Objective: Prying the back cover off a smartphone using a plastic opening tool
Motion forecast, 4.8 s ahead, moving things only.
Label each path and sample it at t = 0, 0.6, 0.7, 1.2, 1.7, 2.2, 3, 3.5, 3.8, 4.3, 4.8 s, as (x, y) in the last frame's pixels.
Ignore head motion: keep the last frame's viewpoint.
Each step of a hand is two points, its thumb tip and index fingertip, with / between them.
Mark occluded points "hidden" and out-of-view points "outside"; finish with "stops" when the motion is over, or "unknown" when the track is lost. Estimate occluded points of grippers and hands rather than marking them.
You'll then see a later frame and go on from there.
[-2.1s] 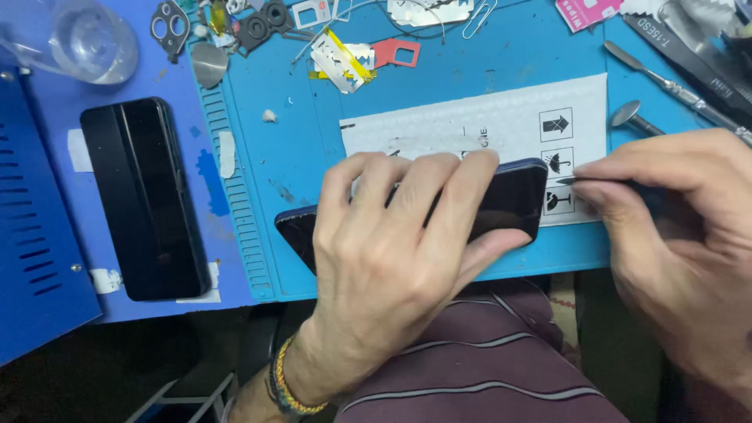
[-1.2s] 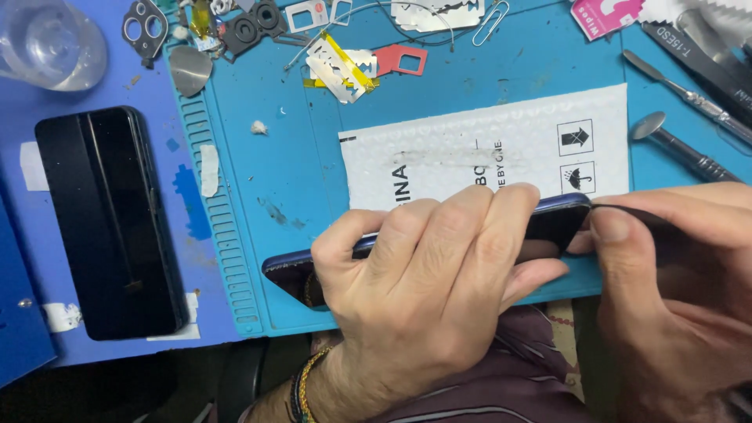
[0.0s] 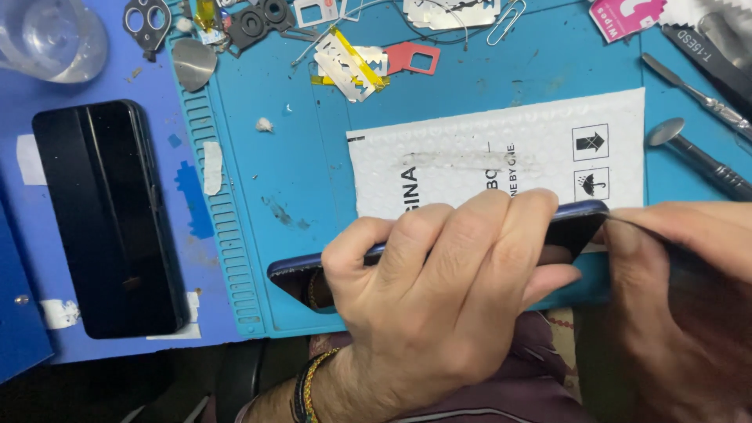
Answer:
thin dark opening tool: (658, 239) (655, 240) (653, 236) (661, 233) (660, 231) (666, 233) (659, 225) (657, 222) (643, 226) (648, 228) (660, 224)
left hand: (576, 277)/(536, 193) (571, 283)/(528, 190) (571, 283)/(527, 190) (561, 286)/(530, 192) (555, 286)/(530, 192) (553, 293)/(530, 193) (542, 295)/(521, 194) (556, 289)/(526, 191) (561, 286)/(526, 188) (560, 288)/(531, 195) (542, 293)/(524, 200)
right hand: (636, 214)/(630, 223) (623, 209)/(622, 221) (621, 206)/(630, 215) (619, 215)/(620, 213) (630, 218)/(622, 217) (629, 224)/(621, 223) (633, 214)/(625, 211) (627, 212)/(624, 209) (614, 215)/(619, 206) (618, 219)/(623, 211) (627, 223)/(617, 217)

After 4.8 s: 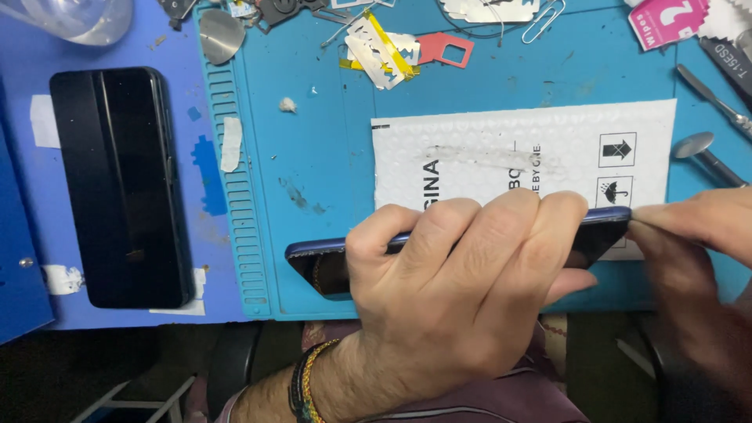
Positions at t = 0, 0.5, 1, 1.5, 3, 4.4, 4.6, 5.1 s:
thin dark opening tool: (679, 236) (691, 234) (692, 232) (693, 236) (696, 234) (691, 232) (695, 231) (687, 233)
right hand: (645, 233)/(635, 227) (649, 230)/(633, 245) (653, 231)/(634, 250) (654, 227)/(632, 259) (650, 226)/(634, 239) (646, 225)/(637, 239) (662, 231)/(647, 235) (649, 237)/(636, 233)

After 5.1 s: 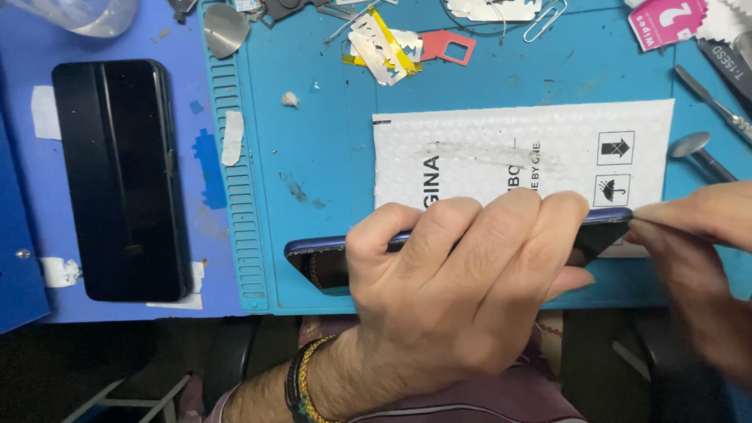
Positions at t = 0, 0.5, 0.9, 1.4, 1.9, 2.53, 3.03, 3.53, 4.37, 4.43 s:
blue-framed smartphone: (458, 244) (447, 246) (458, 245) (454, 245) (449, 247) (444, 244) (455, 248) (446, 252) (417, 235) (415, 234)
thin dark opening tool: (683, 233) (675, 229) (693, 232) (689, 233) (693, 234) (678, 232) hidden hidden (667, 244) (663, 246)
left hand: (587, 284)/(567, 198) (582, 288)/(553, 198) (585, 292)/(564, 196) (576, 295)/(563, 194) (559, 300)/(555, 196) (572, 294)/(558, 194) (579, 302)/(562, 196) (570, 301)/(553, 202) (545, 281)/(515, 197) (546, 280)/(511, 197)
right hand: (645, 236)/(633, 233) (645, 232)/(634, 214) (649, 225)/(654, 223) (652, 234)/(630, 226) (658, 224)/(646, 234) (656, 231)/(645, 220) unknown

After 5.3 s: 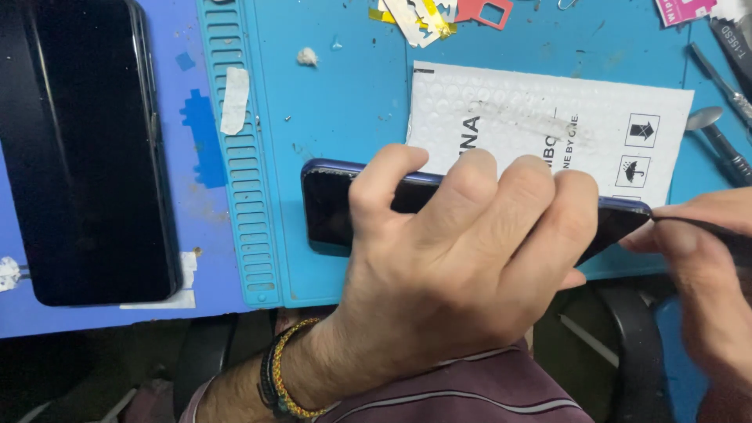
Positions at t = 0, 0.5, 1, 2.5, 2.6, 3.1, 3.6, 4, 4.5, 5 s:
blue-framed smartphone: (470, 222) (465, 230) (474, 233) (460, 227) (452, 225) stops
thin dark opening tool: (706, 229) (698, 238) (706, 236) (690, 220) (671, 218) (675, 217) (668, 217) (661, 216) stops
left hand: (595, 254)/(566, 190) (593, 261)/(558, 201) (553, 232)/(553, 213) (580, 252)/(543, 202) (586, 262)/(543, 199) (608, 268)/(541, 191) (603, 255)/(537, 190) (601, 262)/(546, 191) (607, 261)/(543, 185) (606, 275)/(547, 185)
right hand: (677, 228)/(636, 244) (666, 218)/(640, 235) (622, 224)/(599, 216) (658, 215)/(658, 213) (654, 213)/(652, 206) (653, 210)/(651, 202) unknown

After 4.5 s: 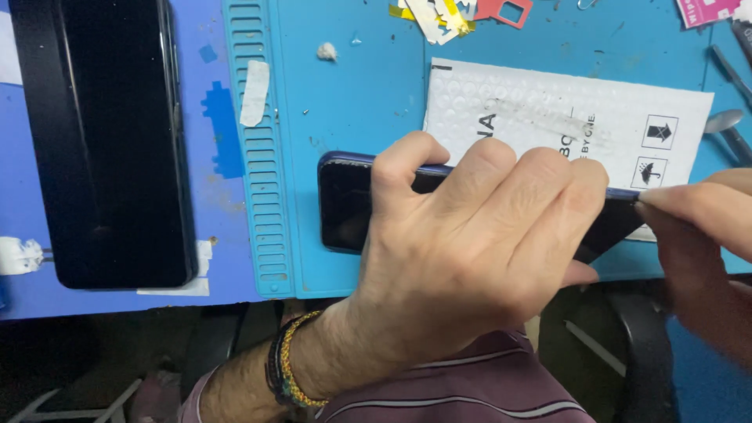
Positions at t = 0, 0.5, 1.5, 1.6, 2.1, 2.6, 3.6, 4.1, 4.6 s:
blue-framed smartphone: (478, 214) (478, 214) (492, 205) (494, 205) (512, 206) (506, 206) (502, 209) (502, 210) (492, 224)
thin dark opening tool: (681, 220) (677, 221) (672, 178) (677, 194) (673, 240) (662, 246) (696, 250) (684, 251) (681, 248)
left hand: (640, 250)/(570, 178) (641, 263)/(574, 179) (650, 265)/(583, 157) (653, 263)/(583, 159) (682, 256)/(593, 174) (662, 237)/(597, 176) (659, 256)/(592, 180) (652, 249)/(596, 178) (591, 211)/(593, 189)
right hand: (670, 213)/(661, 200) (670, 215)/(662, 202) (661, 191)/(676, 130) (674, 209)/(667, 178) (657, 261)/(688, 226) (675, 282)/(685, 218) (698, 278)/(721, 238) (661, 310)/(693, 228) (672, 291)/(686, 225)

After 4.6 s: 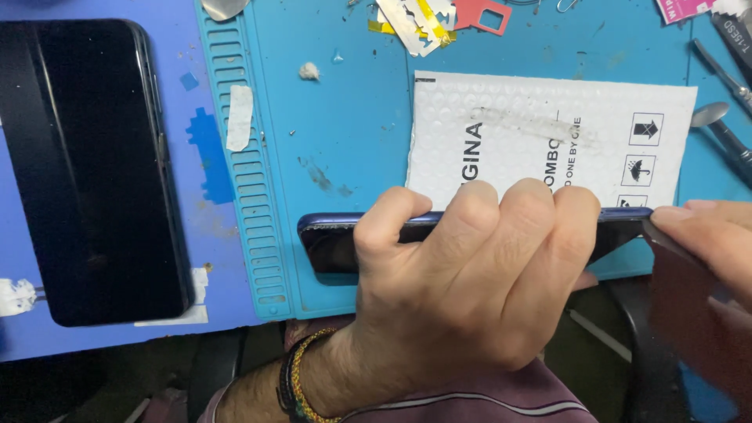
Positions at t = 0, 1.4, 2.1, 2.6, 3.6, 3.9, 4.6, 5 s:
blue-framed smartphone: (472, 243) (509, 284) (501, 271) (501, 267) (478, 255) (478, 245) (479, 238) (482, 236)
thin dark opening tool: (669, 242) (670, 253) (650, 236) (670, 233) (647, 228) (653, 221) (651, 212) (674, 213)
left hand: (565, 230)/(570, 202) outside/(603, 200) (751, 347)/(593, 195) (740, 338)/(592, 195) (663, 285)/(577, 192) (668, 289)/(573, 193) (667, 285)/(573, 186) (664, 284)/(568, 186)
right hand: (664, 286)/(672, 219) (730, 310)/(668, 219) (718, 283)/(651, 203) (710, 242)/(667, 202) (672, 196)/(639, 199) (650, 194)/(651, 200) (638, 199)/(652, 193) (660, 195)/(676, 195)

